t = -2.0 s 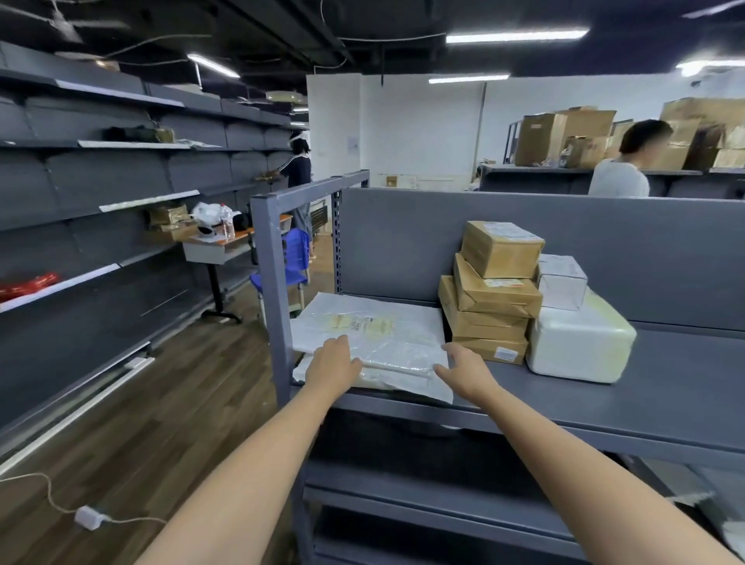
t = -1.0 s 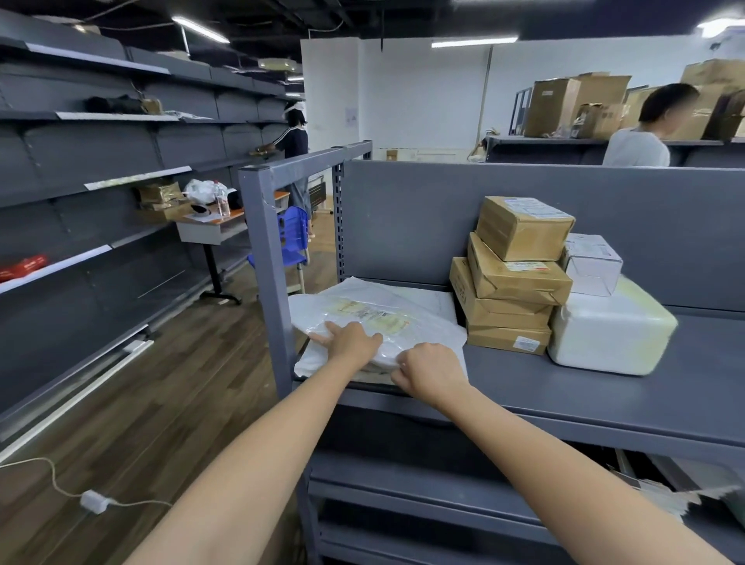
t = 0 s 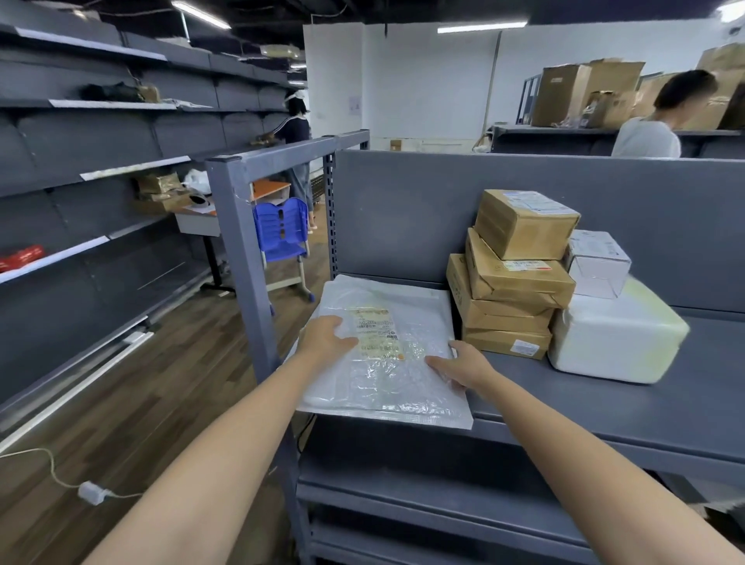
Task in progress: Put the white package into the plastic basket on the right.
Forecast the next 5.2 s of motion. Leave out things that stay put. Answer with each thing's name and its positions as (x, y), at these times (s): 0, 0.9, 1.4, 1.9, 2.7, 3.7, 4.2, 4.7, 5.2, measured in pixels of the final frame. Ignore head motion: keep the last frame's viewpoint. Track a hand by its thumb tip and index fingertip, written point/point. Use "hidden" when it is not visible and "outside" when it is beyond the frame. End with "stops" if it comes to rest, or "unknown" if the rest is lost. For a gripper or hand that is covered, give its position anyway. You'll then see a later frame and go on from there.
white plastic mailer with yellowish label: (382, 355) outside outside outside outside outside outside outside outside
left hand: (356, 334)/(337, 316) (382, 559)/(343, 491) outside outside outside outside outside outside outside
right hand: (426, 357)/(445, 348) outside/(532, 529) outside outside outside outside outside outside outside

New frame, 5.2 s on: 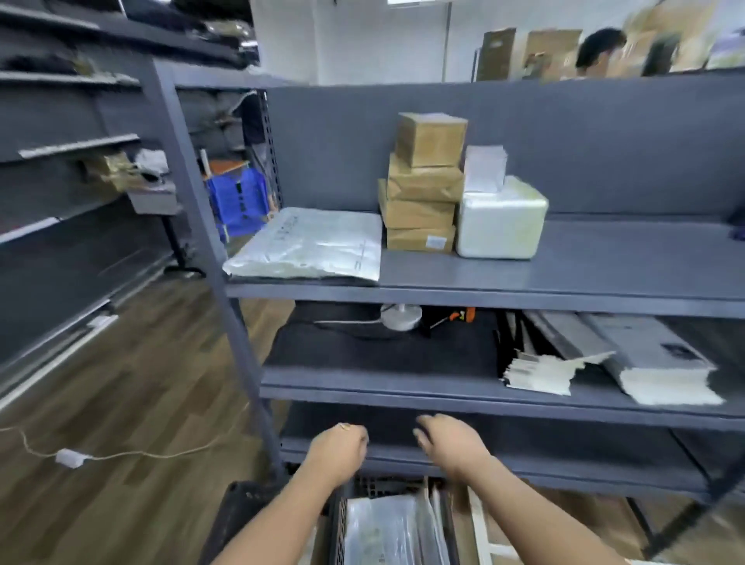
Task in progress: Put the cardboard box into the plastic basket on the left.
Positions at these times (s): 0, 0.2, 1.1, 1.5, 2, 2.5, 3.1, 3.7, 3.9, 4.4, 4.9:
small cardboard box with blue-marked label: (431, 139) (431, 139) (431, 139) (434, 118) (422, 113) (402, 107) (345, 289) (271, 479) (273, 491) (290, 562) (298, 537)
left hand: (360, 438)/(364, 441) (371, 348)/(378, 353) (406, 129)/(400, 115) (426, 112)/(426, 88) (402, 90)/(403, 95) (381, 109)/(375, 101) (320, 298)/(304, 270) (259, 489)/(241, 456) (264, 496)/(251, 469) (278, 557)/(272, 533) (290, 545)/(290, 516)
right hand: (415, 426)/(421, 424) (442, 340)/(449, 341) (469, 146)/(482, 135) (453, 138)/(457, 87) (426, 102)/(456, 87) (420, 109)/(426, 100) (382, 307)/(379, 267) (305, 498)/(297, 456) (295, 508)/(291, 475) outside/(303, 543) (303, 550)/(310, 520)

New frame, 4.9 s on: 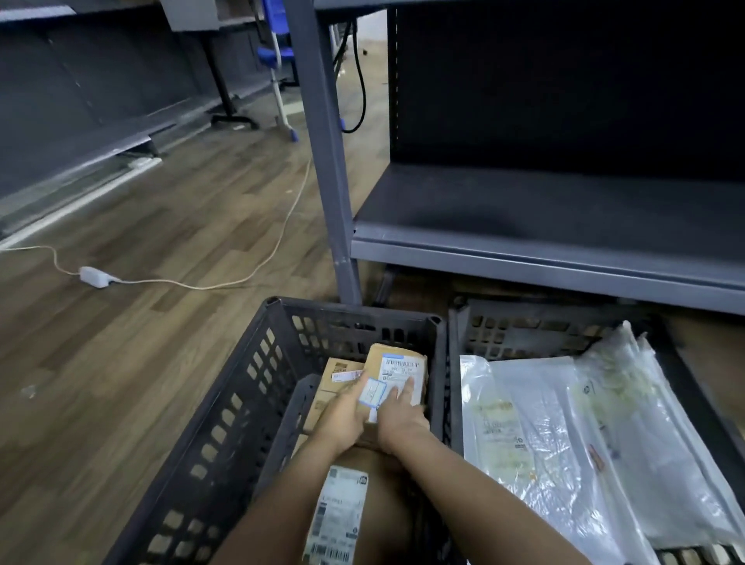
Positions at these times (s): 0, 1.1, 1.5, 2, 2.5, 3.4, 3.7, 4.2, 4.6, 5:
left hand: (363, 410)/(364, 369) (375, 411)/(389, 370) (373, 289)/(383, 265) unknown
right hand: (387, 420)/(398, 378) (389, 407)/(392, 372) (485, 280)/(467, 259) unknown

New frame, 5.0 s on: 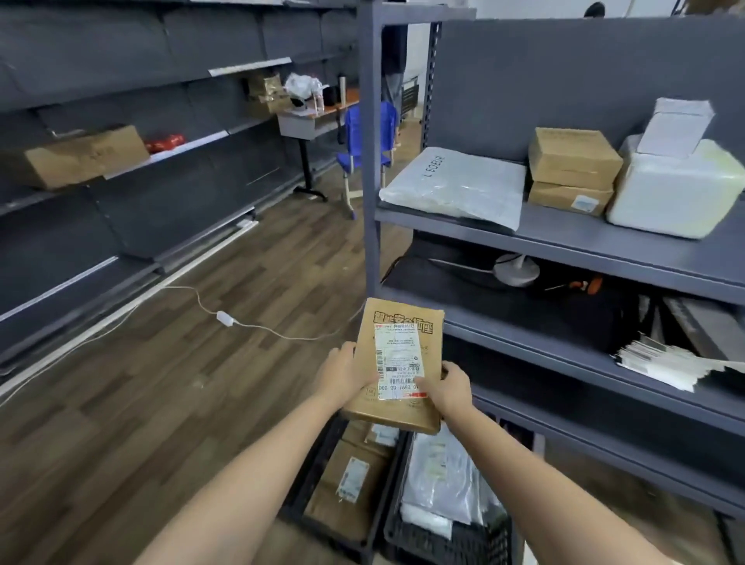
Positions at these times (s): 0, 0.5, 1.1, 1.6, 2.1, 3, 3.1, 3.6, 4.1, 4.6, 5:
flat cardboard box with red-marked label: (398, 363) (354, 445) (354, 486) (356, 482) (358, 481) (364, 464) stops
left hand: (378, 371)/(359, 348) (340, 454)/(330, 435) (346, 483)/(330, 468) (346, 488)/(339, 467) (352, 501)/(353, 465) (340, 460)/(345, 451) (339, 453)/(343, 448) (396, 361)/(400, 356) (507, 273)/(505, 267) (548, 156)/(536, 157) (552, 153)/(538, 151)
right hand: (412, 380)/(428, 370) (363, 459)/(377, 451) (356, 489)/(365, 486) (357, 486)/(353, 484) (363, 491)/(373, 467) (364, 456)/(369, 458) (370, 446)/(373, 445) (435, 341)/(443, 344) (590, 269)/(597, 277) (608, 181)/(621, 185) (588, 161)/(602, 163)

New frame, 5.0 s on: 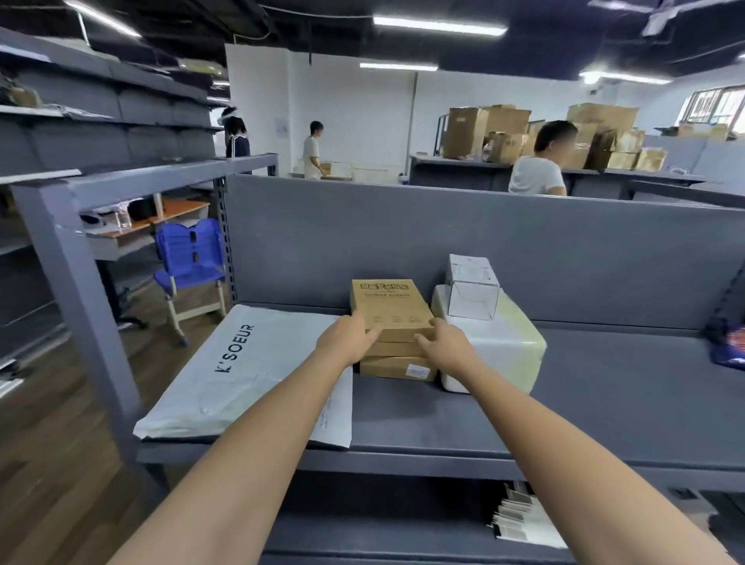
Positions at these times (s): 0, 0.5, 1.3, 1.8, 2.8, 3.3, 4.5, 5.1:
flat printed cardboard box with handwritten label: (391, 313) (385, 328) (384, 424) outside outside outside outside outside
left hand: (378, 323)/(365, 316) (359, 304)/(349, 321) (353, 451)/(330, 447) outside outside outside outside outside
right hand: (418, 333)/(431, 327) (407, 326)/(415, 331) (438, 481)/(442, 430) outside/(450, 539) outside outside outside outside

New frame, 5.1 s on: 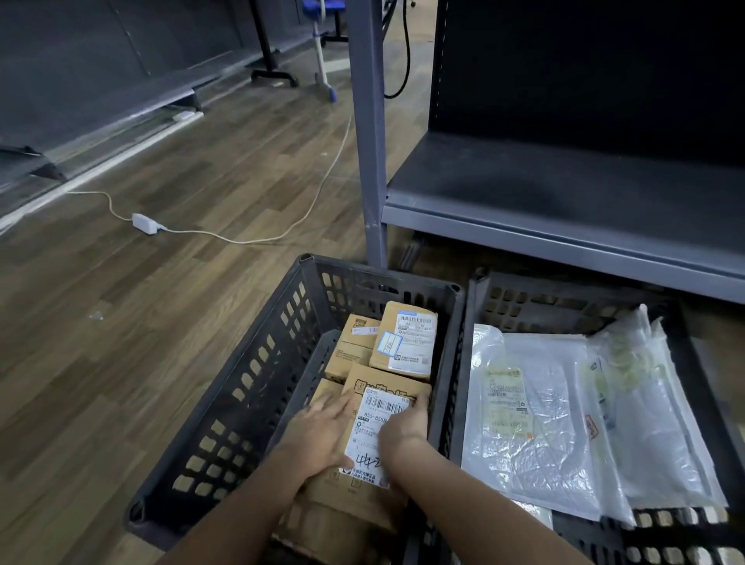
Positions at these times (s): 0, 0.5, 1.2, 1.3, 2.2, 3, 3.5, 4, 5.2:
left hand: (354, 460)/(355, 390) (365, 274)/(365, 248) unknown
right hand: (389, 454)/(401, 423) (454, 256)/(471, 252) unknown

